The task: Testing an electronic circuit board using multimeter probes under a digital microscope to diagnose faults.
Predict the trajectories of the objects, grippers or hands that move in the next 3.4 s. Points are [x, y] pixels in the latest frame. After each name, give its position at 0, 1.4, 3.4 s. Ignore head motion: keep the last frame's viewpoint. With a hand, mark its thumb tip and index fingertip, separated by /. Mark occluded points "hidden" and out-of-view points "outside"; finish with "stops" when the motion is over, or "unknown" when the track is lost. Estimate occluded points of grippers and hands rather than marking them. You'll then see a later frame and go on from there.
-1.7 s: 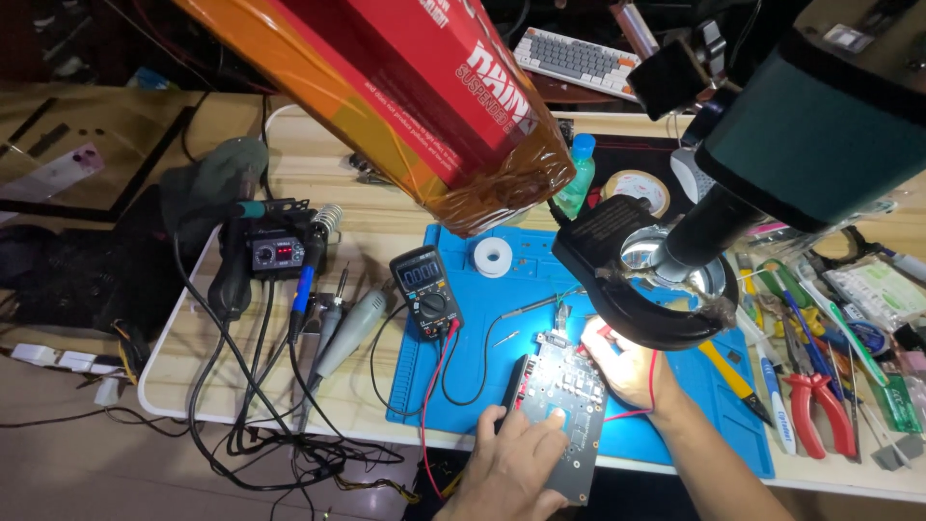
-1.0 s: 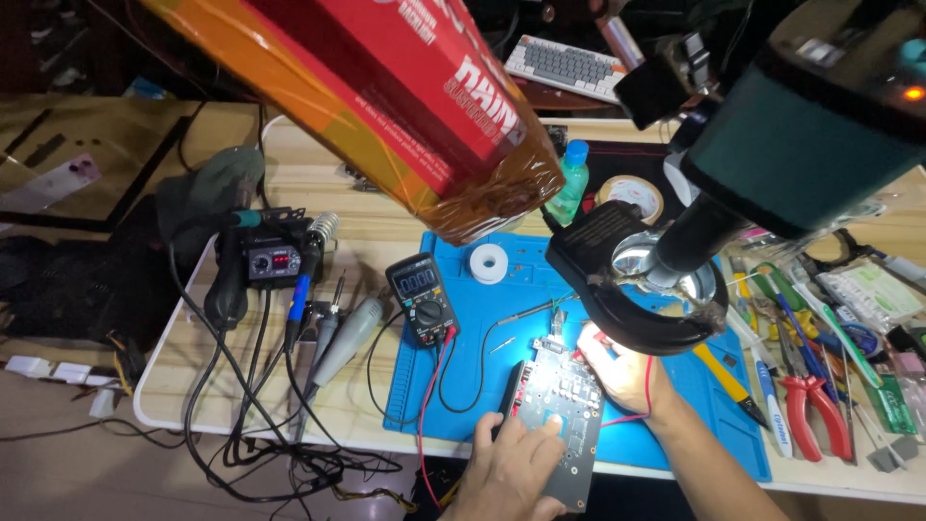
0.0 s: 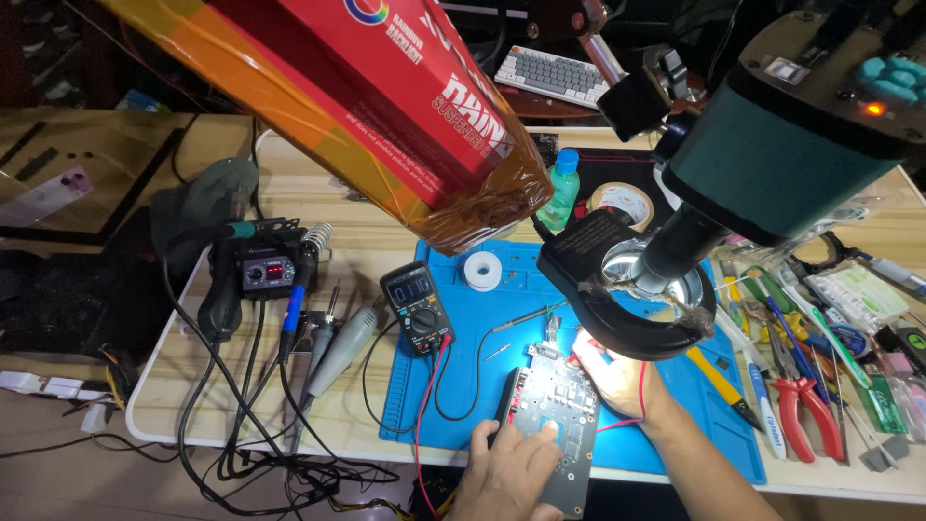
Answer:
right hand: [575, 339]/[579, 359] [592, 334]/[592, 345] [576, 333]/[578, 345]

